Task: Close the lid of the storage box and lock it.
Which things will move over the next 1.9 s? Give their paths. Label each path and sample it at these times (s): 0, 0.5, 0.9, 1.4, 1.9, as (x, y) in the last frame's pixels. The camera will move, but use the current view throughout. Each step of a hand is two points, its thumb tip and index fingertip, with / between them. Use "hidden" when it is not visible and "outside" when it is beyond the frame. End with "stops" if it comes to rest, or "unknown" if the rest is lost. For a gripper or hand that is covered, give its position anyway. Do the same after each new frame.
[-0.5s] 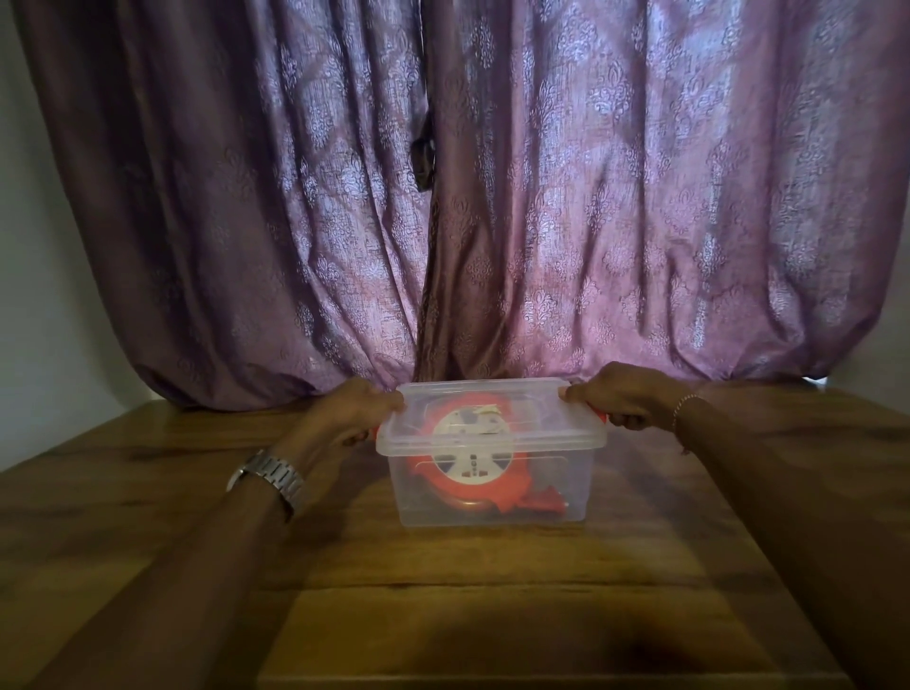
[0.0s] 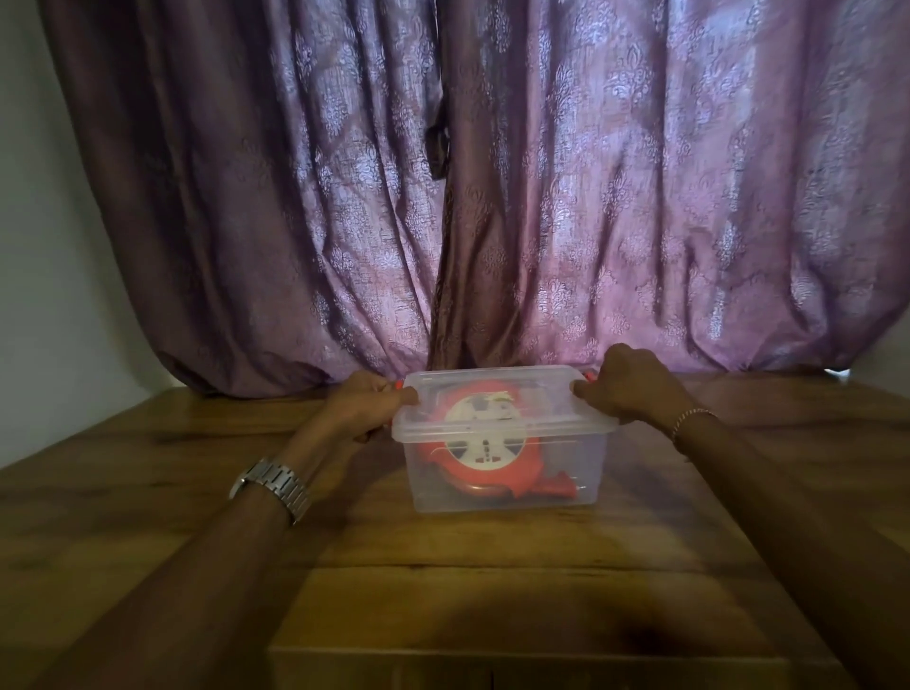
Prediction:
clear lidded storage box with red latches and cord reel: (503, 437) (346, 438) (107, 469) outside outside
left hand: (418, 397)/(398, 412) (250, 412)/(230, 439) outside outside outside
right hand: (571, 379)/(607, 382) (426, 376)/(431, 383) (212, 387)/(220, 396) (34, 396)/(58, 394) (17, 393)/(54, 387)

